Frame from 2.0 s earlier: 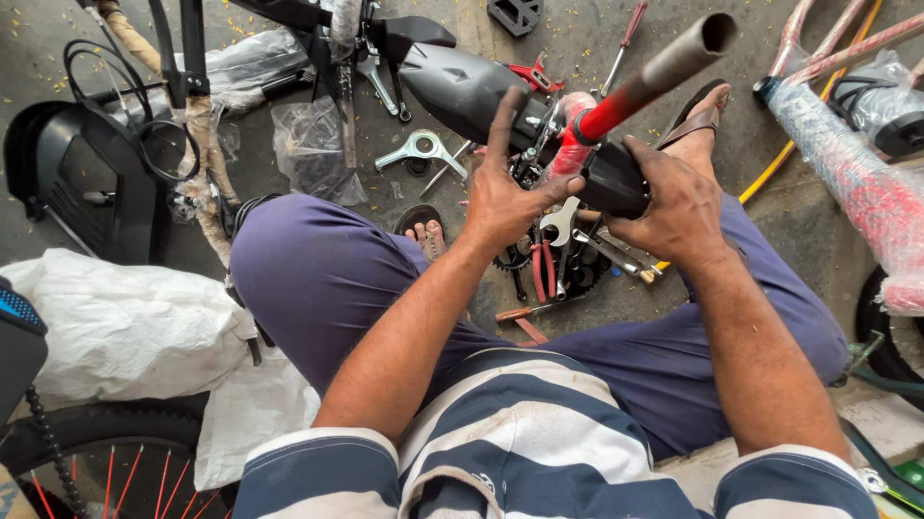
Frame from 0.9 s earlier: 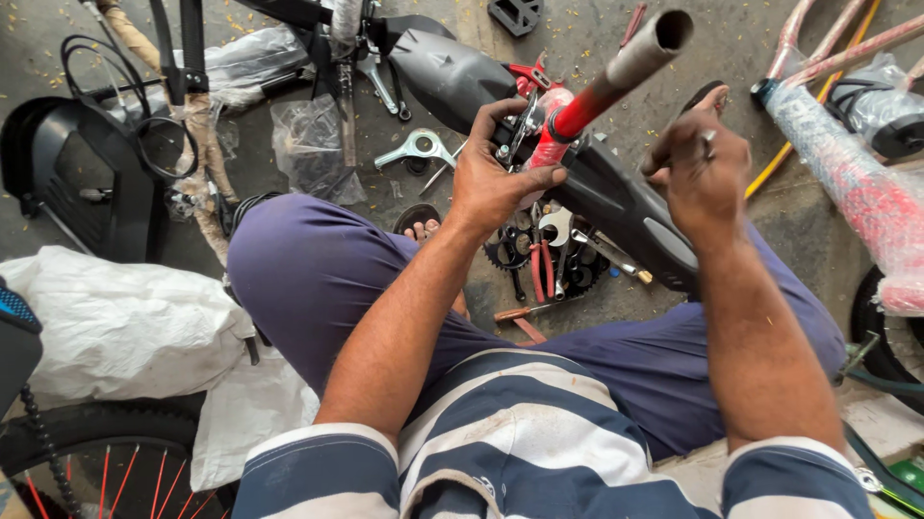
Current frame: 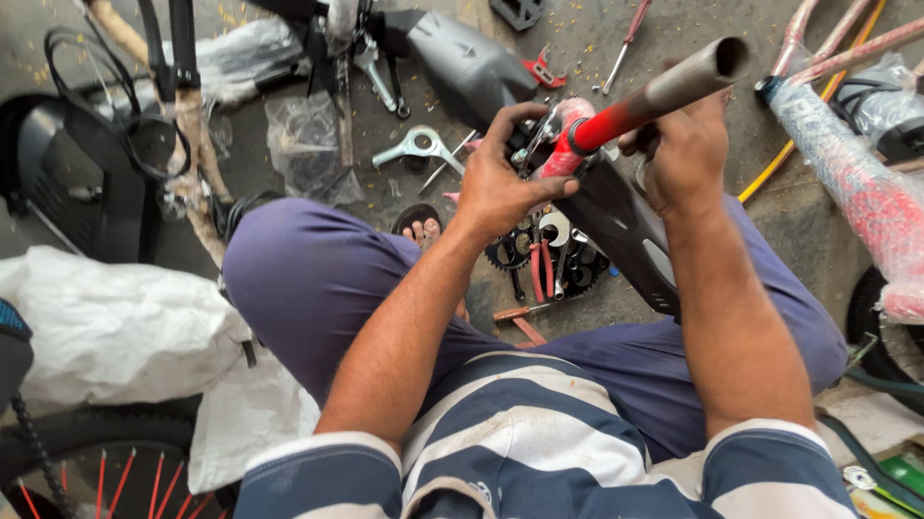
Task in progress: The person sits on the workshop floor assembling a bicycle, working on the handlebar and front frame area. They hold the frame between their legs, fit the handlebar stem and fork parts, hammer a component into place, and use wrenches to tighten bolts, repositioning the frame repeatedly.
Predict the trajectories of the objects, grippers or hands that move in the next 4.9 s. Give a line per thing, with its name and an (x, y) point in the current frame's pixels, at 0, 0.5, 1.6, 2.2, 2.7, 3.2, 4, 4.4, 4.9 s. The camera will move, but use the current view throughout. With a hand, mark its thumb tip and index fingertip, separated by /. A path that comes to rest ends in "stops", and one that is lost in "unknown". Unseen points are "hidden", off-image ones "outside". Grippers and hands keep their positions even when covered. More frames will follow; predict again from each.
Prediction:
small silver spanner: (633, 143) (618, 136) (633, 130) hidden hidden hidden hidden (630, 121) hidden
right hand: (650, 102)/(661, 74) (649, 98)/(661, 72) (657, 95)/(676, 76) (641, 83)/(646, 71) (642, 81)/(644, 65) (635, 85)/(632, 73) (627, 93)/(626, 82) (620, 112)/(636, 83) (619, 83)/(612, 75)

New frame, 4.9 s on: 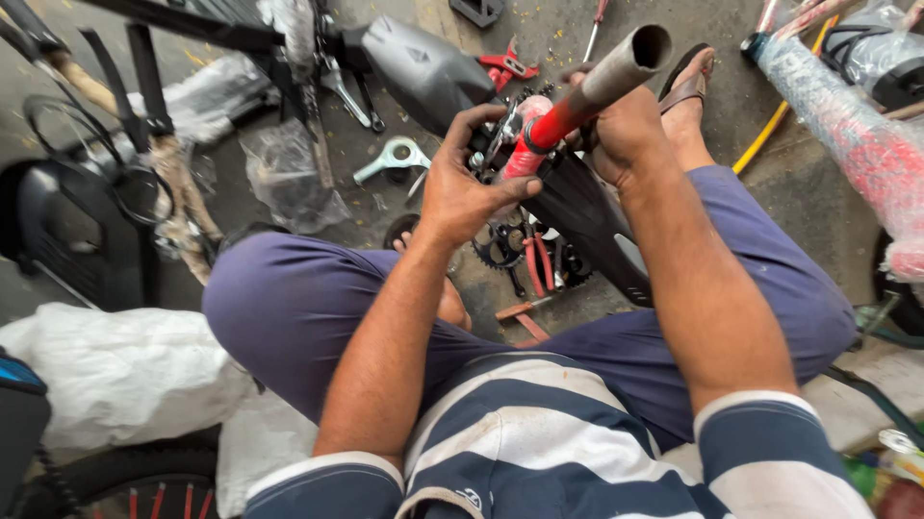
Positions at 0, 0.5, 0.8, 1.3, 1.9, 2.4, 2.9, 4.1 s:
small silver spanner: hidden hidden hidden (577, 125) (563, 137) (553, 145) hidden hidden
left hand: (540, 190)/(503, 112) (534, 189)/(499, 114) (534, 192)/(501, 116) (521, 185)/(488, 112) (528, 193)/(493, 115) stops
right hand: (588, 68)/(581, 61) (586, 75)/(573, 73) (585, 94)/(581, 81) (580, 96)/(593, 66) (578, 90)/(581, 76) (585, 82)/(584, 73) (581, 75)/(573, 74) (592, 89)/(595, 81)

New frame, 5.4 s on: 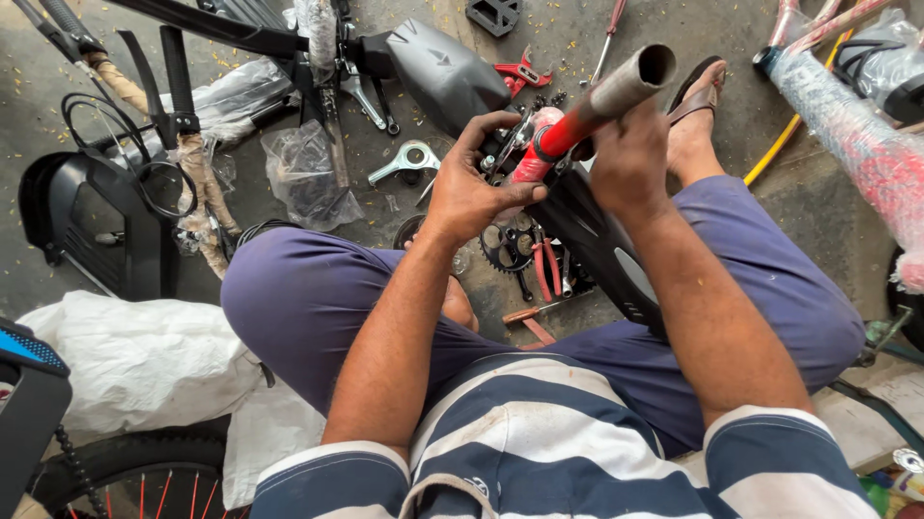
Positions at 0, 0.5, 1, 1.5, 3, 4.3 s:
red bicycle fork with black mudguard: (539, 153) (541, 150) (541, 150) (538, 150) (565, 155) (521, 167)
left hand: (547, 197)/(519, 121) (548, 195)/(521, 119) (547, 194)/(521, 118) (544, 192)/(517, 115) (519, 219)/(516, 142) (498, 215)/(501, 136)
right hand: (601, 100)/(598, 91) (603, 96)/(601, 86) (606, 93)/(604, 87) (603, 95)/(608, 77) (591, 145)/(610, 119) (607, 133)/(607, 113)

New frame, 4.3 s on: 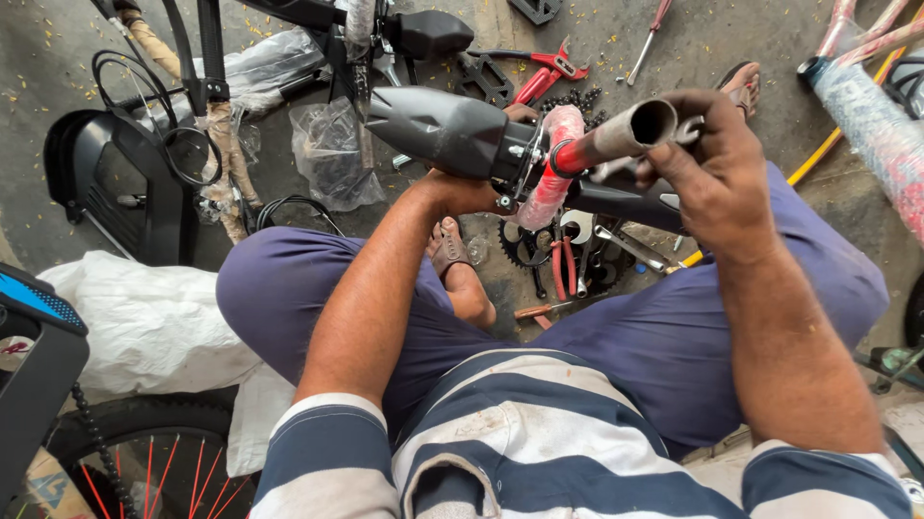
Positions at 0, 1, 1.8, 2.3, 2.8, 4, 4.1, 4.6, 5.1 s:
small silver spanner: (642, 153) (621, 118) (640, 106) (654, 97) (675, 90) (600, 228) hidden hidden hidden
left hand: (528, 210)/(539, 129) (536, 199)/(547, 133) (531, 198)/(540, 130) (531, 205)/(542, 136) (525, 202)/(540, 137) (537, 193)/(550, 124) (535, 190)/(549, 122) (538, 194)/(553, 126) (538, 199)/(554, 128)
right hand: (655, 136)/(656, 115) (641, 79)/(636, 74) (648, 132)/(649, 105) (637, 113)/(634, 90) (641, 102)/(640, 86) (605, 211)/(600, 203) (631, 155)/(628, 144) (608, 207)/(608, 206) (668, 126)/(671, 111)

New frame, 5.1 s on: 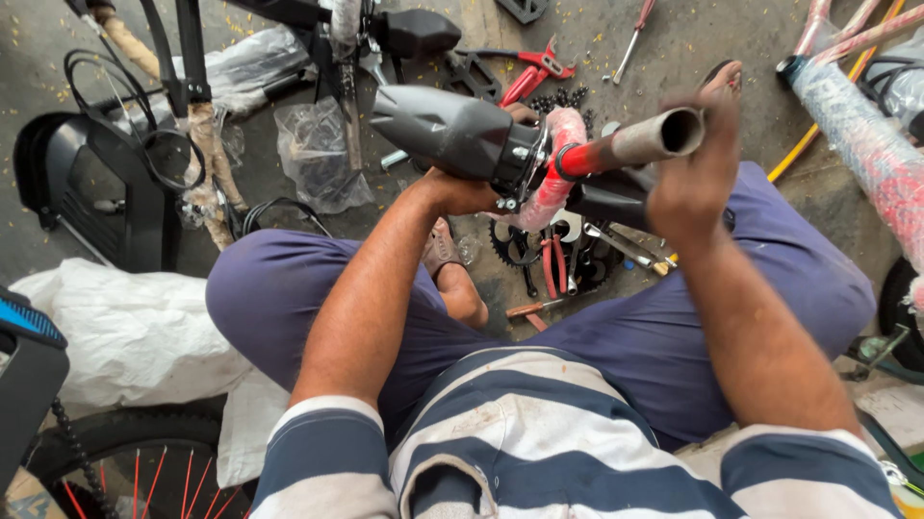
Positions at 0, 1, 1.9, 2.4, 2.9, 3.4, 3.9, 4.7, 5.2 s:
red bicycle fork with black mudguard: (557, 163) (562, 175) (558, 171) (562, 168) (562, 167) (553, 150) (552, 169) (672, 98) (492, 104)
small silver spanner: hidden (636, 125) hidden hidden hidden (681, 137) hidden hidden (544, 211)
left hand: (528, 199)/(543, 127) (519, 213)/(545, 127) (519, 211)/(546, 128) (520, 213)/(539, 118) (520, 213)/(545, 122) (507, 200)/(517, 170) (508, 207)/(519, 171) (411, 75)/(470, 71) (466, 35)/(445, 22)
right hand: (655, 125)/(658, 111) (662, 96)/(659, 92) (670, 137)/(673, 133) (620, 156)/(618, 148) (600, 216)/(597, 213) (662, 136)/(679, 110) (558, 154)/(581, 150) (840, 55)/(802, 72) (517, 211)/(524, 210)

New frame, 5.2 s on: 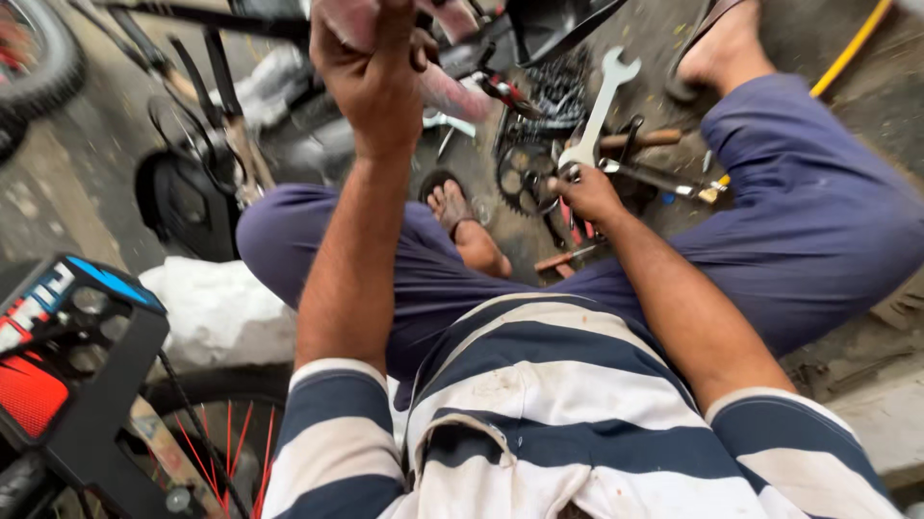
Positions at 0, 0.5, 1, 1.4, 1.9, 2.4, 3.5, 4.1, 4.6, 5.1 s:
red bicycle fork with black mudguard: (440, 65) (417, 76) (423, 39) (419, 48) (457, 67) (463, 72) (462, 63) (468, 54) (466, 49) (436, 16)
large silver open-ended wrench: (599, 112) (599, 112) (591, 125) (637, 103) (526, 87) (501, 57) (510, 92) (519, 102) (540, 117) (533, 207)
left hand: (394, 7)/(376, 2) (417, 44)/(404, 42) (454, 34)/(440, 14) (448, 65)/(436, 27) (477, 99)/(451, 93) (483, 101)/(464, 87) (482, 97)/(471, 80) (477, 95)/(475, 77) (481, 62)/(469, 41) outside/(344, 1)
right hand: (541, 179)/(553, 178) (561, 180)/(585, 170) (584, 166)/(610, 152) (638, 155)/(645, 146) (616, 161)/(580, 116) (587, 150)/(544, 101) (581, 170)/(542, 118) (587, 148)/(542, 113) (623, 190)/(588, 142) (573, 185)/(570, 153)

